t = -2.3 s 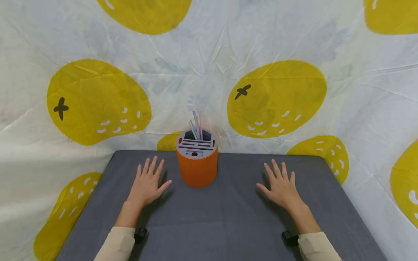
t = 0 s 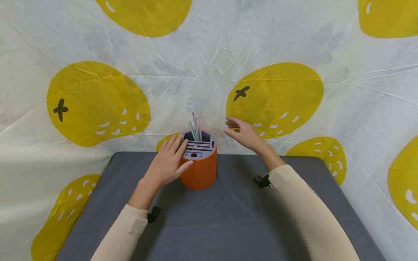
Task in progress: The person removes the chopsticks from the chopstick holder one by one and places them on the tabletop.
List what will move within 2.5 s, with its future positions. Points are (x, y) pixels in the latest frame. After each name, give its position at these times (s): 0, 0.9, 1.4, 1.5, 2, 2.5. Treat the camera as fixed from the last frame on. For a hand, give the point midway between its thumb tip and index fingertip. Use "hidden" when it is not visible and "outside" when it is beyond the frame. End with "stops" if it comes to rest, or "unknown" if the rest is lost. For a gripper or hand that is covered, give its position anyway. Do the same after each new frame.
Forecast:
pink chopstick: (200, 133) (200, 133) (200, 134) (201, 134) (203, 131) (209, 118)
right hand: (229, 124) (204, 125) (203, 126) (203, 126) (206, 121) (214, 108)

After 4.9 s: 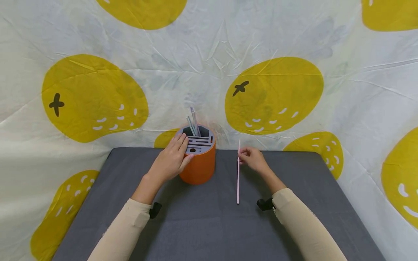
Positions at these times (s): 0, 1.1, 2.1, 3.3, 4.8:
pink chopstick: (238, 172) (229, 183) stops
right hand: (243, 155) (232, 167) (233, 161) (208, 123) (199, 125)

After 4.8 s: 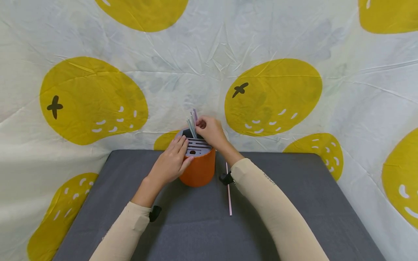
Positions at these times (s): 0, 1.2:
pink chopstick: (197, 126) (212, 113)
right hand: (199, 127) (219, 103)

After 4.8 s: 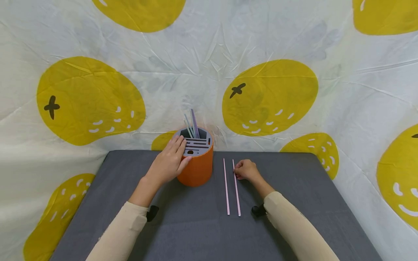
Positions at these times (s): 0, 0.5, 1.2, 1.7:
right hand: (239, 171) (234, 154) (215, 126) (201, 121)

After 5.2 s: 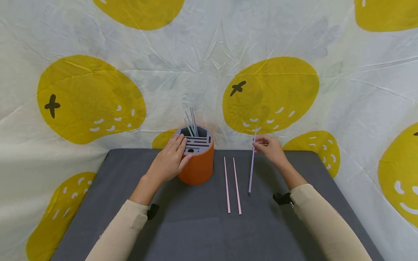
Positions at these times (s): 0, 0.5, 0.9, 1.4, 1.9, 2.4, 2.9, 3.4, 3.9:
purple chopstick: (252, 161) (250, 178) (249, 184) (249, 186) stops
right hand: (258, 142) (254, 159) (251, 166) (250, 169) (250, 170) (244, 154) (231, 133) (213, 121) (200, 119)

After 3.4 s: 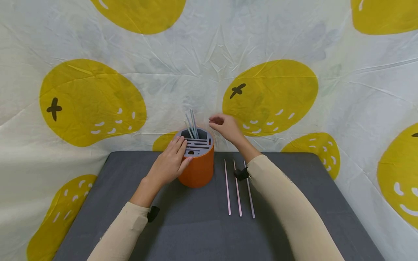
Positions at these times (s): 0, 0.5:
right hand: (213, 123) (200, 121)

